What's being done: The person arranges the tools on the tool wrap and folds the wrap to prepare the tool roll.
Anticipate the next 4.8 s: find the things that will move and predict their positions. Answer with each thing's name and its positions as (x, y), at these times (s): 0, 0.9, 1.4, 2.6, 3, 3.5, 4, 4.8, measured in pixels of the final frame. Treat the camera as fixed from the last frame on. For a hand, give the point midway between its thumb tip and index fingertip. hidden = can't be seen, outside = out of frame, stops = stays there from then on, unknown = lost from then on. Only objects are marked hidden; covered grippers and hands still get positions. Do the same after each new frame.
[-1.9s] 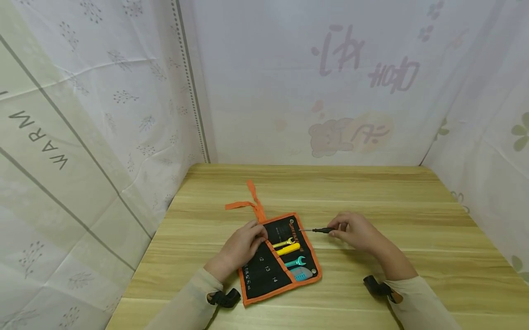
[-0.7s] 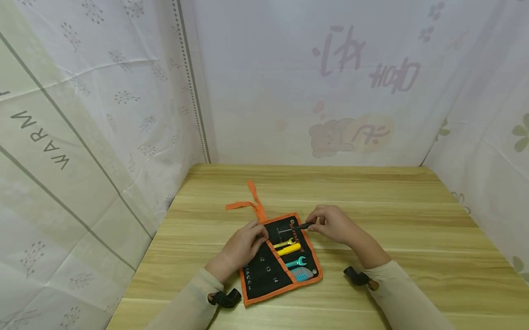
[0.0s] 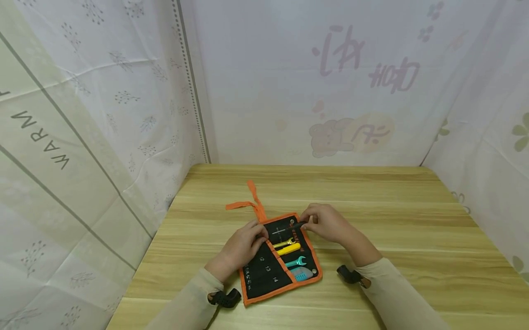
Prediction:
small black screwdriver: (295, 226) (288, 230) (284, 233) (277, 236) (273, 238) (273, 238) (274, 238) (280, 238)
left hand: (261, 240) (261, 240) (261, 240) (261, 240) (261, 241) (261, 241) (259, 249) (258, 274)
right hand: (294, 227) (288, 230) (282, 233) (272, 236) (268, 239) (269, 238) (283, 244) (302, 265)

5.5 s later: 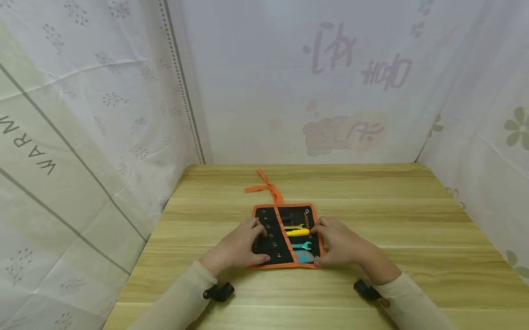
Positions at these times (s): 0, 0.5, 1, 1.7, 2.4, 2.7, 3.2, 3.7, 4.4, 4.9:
black tool wrap with orange trim and ties: (287, 237) (289, 228) stops
small black screwdriver: (287, 221) (288, 213) stops
left hand: (262, 249) (265, 241) (265, 238) (265, 237) (265, 237) (265, 238) (264, 243) (260, 253) (258, 244) (258, 239)
right hand: (306, 250) (307, 241) (307, 238) (307, 238) (307, 238) (307, 238) (308, 241) (310, 250) (310, 244) (310, 241)

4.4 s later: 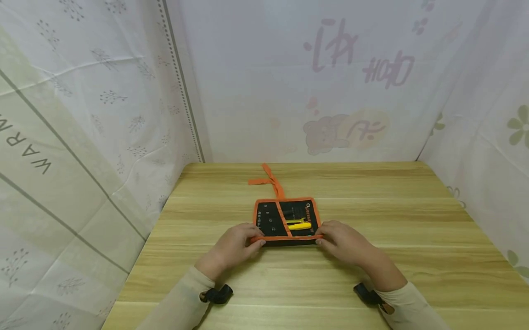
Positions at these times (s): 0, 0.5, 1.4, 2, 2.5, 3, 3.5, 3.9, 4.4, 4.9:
black tool wrap with orange trim and ties: (288, 223) (288, 224) (288, 224) (288, 224) (288, 227) (289, 228) (289, 228) (290, 232) (291, 237) (291, 237)

